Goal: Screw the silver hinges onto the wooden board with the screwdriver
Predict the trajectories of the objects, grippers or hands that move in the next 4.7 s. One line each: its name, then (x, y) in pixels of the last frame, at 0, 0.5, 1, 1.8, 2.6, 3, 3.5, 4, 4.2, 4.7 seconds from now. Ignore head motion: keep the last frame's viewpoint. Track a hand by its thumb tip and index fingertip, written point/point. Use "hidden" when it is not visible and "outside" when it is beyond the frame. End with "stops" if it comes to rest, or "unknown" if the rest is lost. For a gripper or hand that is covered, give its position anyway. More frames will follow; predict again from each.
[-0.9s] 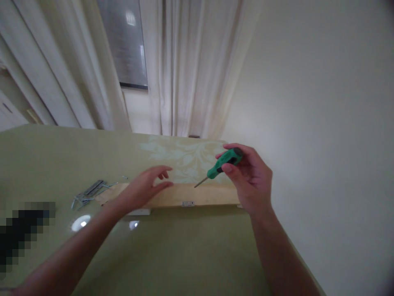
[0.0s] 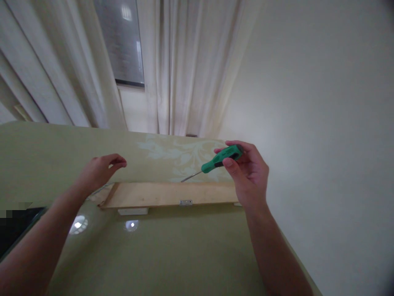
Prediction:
green-handled screwdriver: (213, 164) (225, 164) (225, 166) (204, 173) (204, 173) (210, 183) (207, 184) (199, 182) (199, 179) (203, 178)
small silver screw: (151, 180) (171, 183) (181, 184) (194, 197) (192, 195) (192, 197) stops
left hand: (127, 164)/(126, 166) (172, 184)/(173, 182) (179, 187)/(183, 185) (193, 199)/(191, 201) (193, 199)/(189, 201) (195, 204)/(191, 202) (194, 205)/(193, 201) (192, 208)/(191, 201) (191, 206)/(191, 201) (191, 205)/(191, 200)
right hand: (223, 158)/(228, 145) (255, 157)/(253, 141) (244, 157)/(249, 146) (201, 171)/(202, 154) (200, 171)/(202, 154) (200, 188)/(206, 180) (202, 189)/(198, 177) (195, 175)/(206, 176) (192, 172)/(203, 169) (197, 183)/(206, 166)

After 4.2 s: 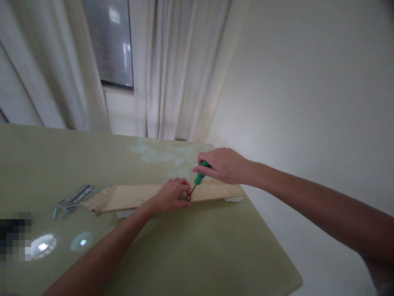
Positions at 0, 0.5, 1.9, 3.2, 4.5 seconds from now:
right hand: (193, 170)/(202, 168) (198, 180)/(204, 166) (201, 180)/(203, 170) (195, 173)/(205, 167) (201, 181)/(202, 170)

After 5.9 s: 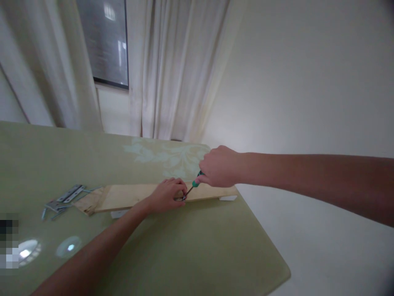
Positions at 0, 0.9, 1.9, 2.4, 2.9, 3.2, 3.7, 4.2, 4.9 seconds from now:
green-handled screwdriver: (196, 182) (195, 183) (199, 186) (197, 182) (200, 184) (189, 191) (189, 191) (191, 190) (195, 187)
right hand: (196, 181)/(205, 172) (190, 181)/(197, 172) (198, 188)/(200, 181) (193, 185)/(196, 178) (200, 189)/(204, 179) (193, 181)/(192, 185) (192, 184)/(194, 186) (196, 181)/(200, 184) (195, 189)/(205, 181)

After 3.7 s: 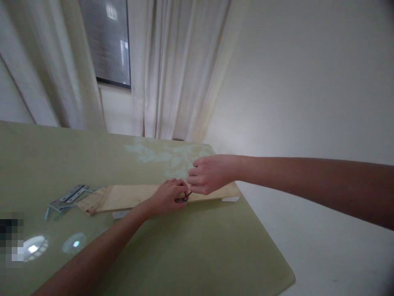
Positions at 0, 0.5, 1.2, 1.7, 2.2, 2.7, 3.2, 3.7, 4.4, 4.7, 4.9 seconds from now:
green-handled screwdriver: (190, 192) (193, 191) (197, 188) (199, 188) (199, 185) (198, 186) (196, 189) (196, 183) (196, 187) (193, 188) (194, 182)
right hand: (194, 186)/(196, 188) (198, 183)/(202, 185) (197, 190)/(207, 182) (201, 191)/(210, 186) (201, 188)/(206, 184) (197, 187)/(200, 184) (198, 188)/(204, 187) (196, 186)/(204, 187) (196, 191)/(197, 186) (194, 188)/(202, 181) (192, 183)/(193, 179)

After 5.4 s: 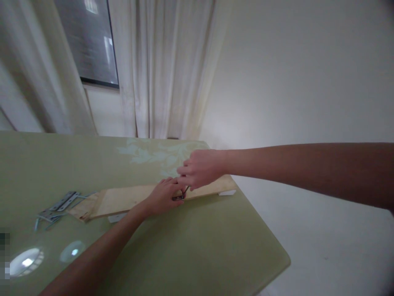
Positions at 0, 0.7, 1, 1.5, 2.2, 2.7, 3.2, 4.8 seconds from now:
green-handled screwdriver: (187, 187) (184, 192) (181, 190) (188, 181) (193, 177) (187, 174) (189, 172) (190, 177)
right hand: (186, 184)/(187, 180) (184, 185)/(187, 180) (187, 185)/(182, 186) (187, 185)/(186, 179) (188, 182)/(186, 172) (181, 174)/(180, 167) (180, 174)/(175, 166) (185, 182)/(181, 176)

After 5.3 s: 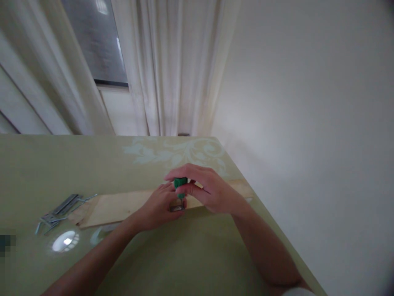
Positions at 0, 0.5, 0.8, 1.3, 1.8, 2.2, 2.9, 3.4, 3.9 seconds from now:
green-handled screwdriver: (180, 187) (177, 181) (190, 184) (183, 182) (179, 185) (178, 185) (177, 184) (183, 184) (180, 188)
right hand: (178, 190)/(165, 182) (170, 185)/(165, 174) (183, 188)/(175, 176) (177, 184)/(170, 174) (174, 191)/(169, 181) (171, 193)/(168, 181) (172, 191)/(165, 172) (180, 188)/(171, 171) (170, 195)/(173, 188)

